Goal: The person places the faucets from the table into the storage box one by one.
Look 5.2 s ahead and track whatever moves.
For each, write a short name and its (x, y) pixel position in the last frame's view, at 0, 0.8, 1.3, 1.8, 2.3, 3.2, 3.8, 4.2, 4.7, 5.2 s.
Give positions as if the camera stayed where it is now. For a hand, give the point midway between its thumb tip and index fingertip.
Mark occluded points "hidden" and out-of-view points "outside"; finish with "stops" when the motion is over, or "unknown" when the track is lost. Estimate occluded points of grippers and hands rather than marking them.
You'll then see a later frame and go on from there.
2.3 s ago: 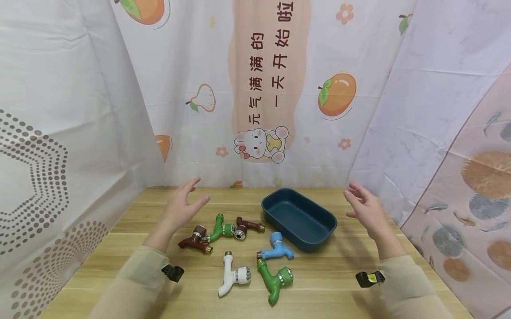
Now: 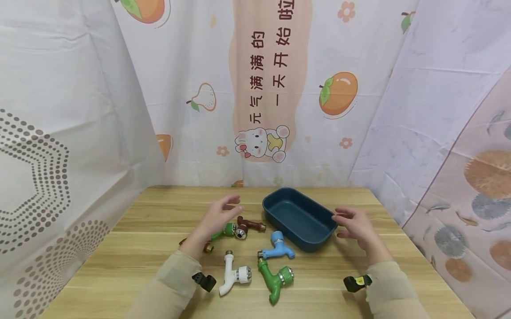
left hand: (239, 203) (248, 207) (255, 209) (258, 212) (259, 213) (251, 210) (236, 210) (226, 210) (213, 210) (204, 216)

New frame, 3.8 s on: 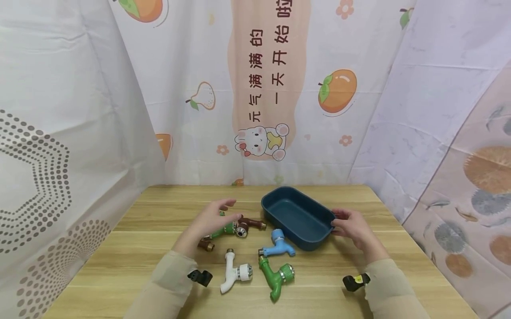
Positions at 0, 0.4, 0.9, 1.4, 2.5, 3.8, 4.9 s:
left hand: (236, 209) (226, 208) (213, 209) (204, 214) (199, 227) stops

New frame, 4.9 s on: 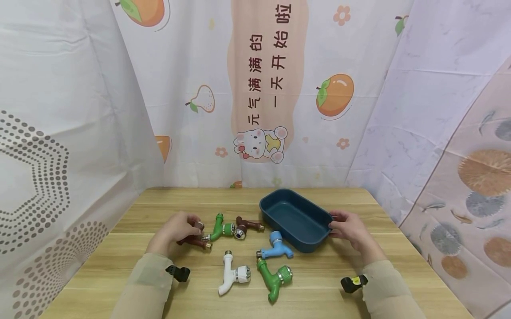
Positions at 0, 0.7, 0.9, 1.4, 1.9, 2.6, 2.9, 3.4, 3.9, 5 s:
brown faucet: (196, 237) (195, 230) (196, 229) (198, 223) (201, 220) (210, 219) (215, 217) (224, 214) (233, 211) (252, 206)
left hand: (197, 230) (197, 221) (198, 219) (198, 211) (200, 209) (211, 206) (216, 205) (224, 203) (233, 199) (254, 195)

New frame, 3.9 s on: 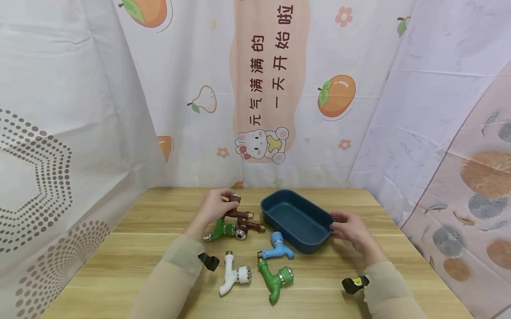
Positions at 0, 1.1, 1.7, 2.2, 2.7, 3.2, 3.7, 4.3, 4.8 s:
brown faucet: (234, 211) (253, 206) (267, 206) (278, 207) (285, 211) (289, 214) (289, 218) stops
left hand: (234, 200) (255, 196) (269, 196) (280, 196) (288, 200) (292, 204) (294, 209) (291, 207) (288, 203)

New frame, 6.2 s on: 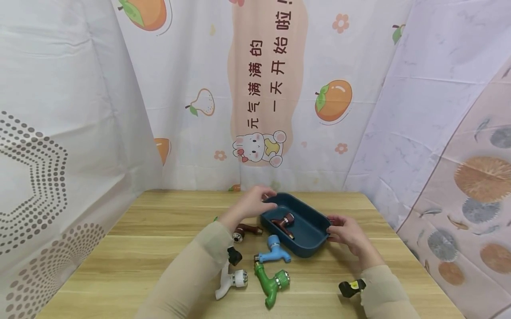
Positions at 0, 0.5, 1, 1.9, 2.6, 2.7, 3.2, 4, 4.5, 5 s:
left hand: (276, 203) (270, 205) (264, 211) (250, 222) (244, 233) (243, 236) (241, 246) (240, 265) (241, 276) (239, 283)

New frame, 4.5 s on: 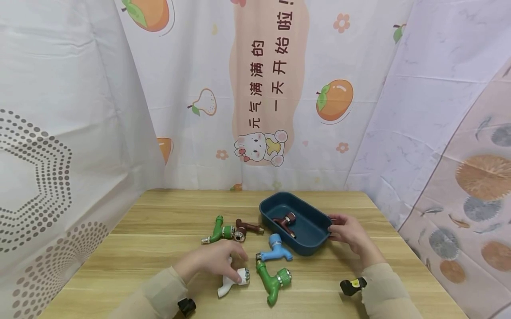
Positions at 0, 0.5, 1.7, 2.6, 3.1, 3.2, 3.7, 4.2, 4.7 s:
white faucet: (231, 279) (231, 279) (231, 276) (234, 264) (237, 254) (237, 252) (241, 243) (247, 232) (251, 222)
left hand: (243, 274) (241, 281) (241, 278) (243, 264) (245, 255) (245, 253) (248, 241) (254, 229) (256, 218)

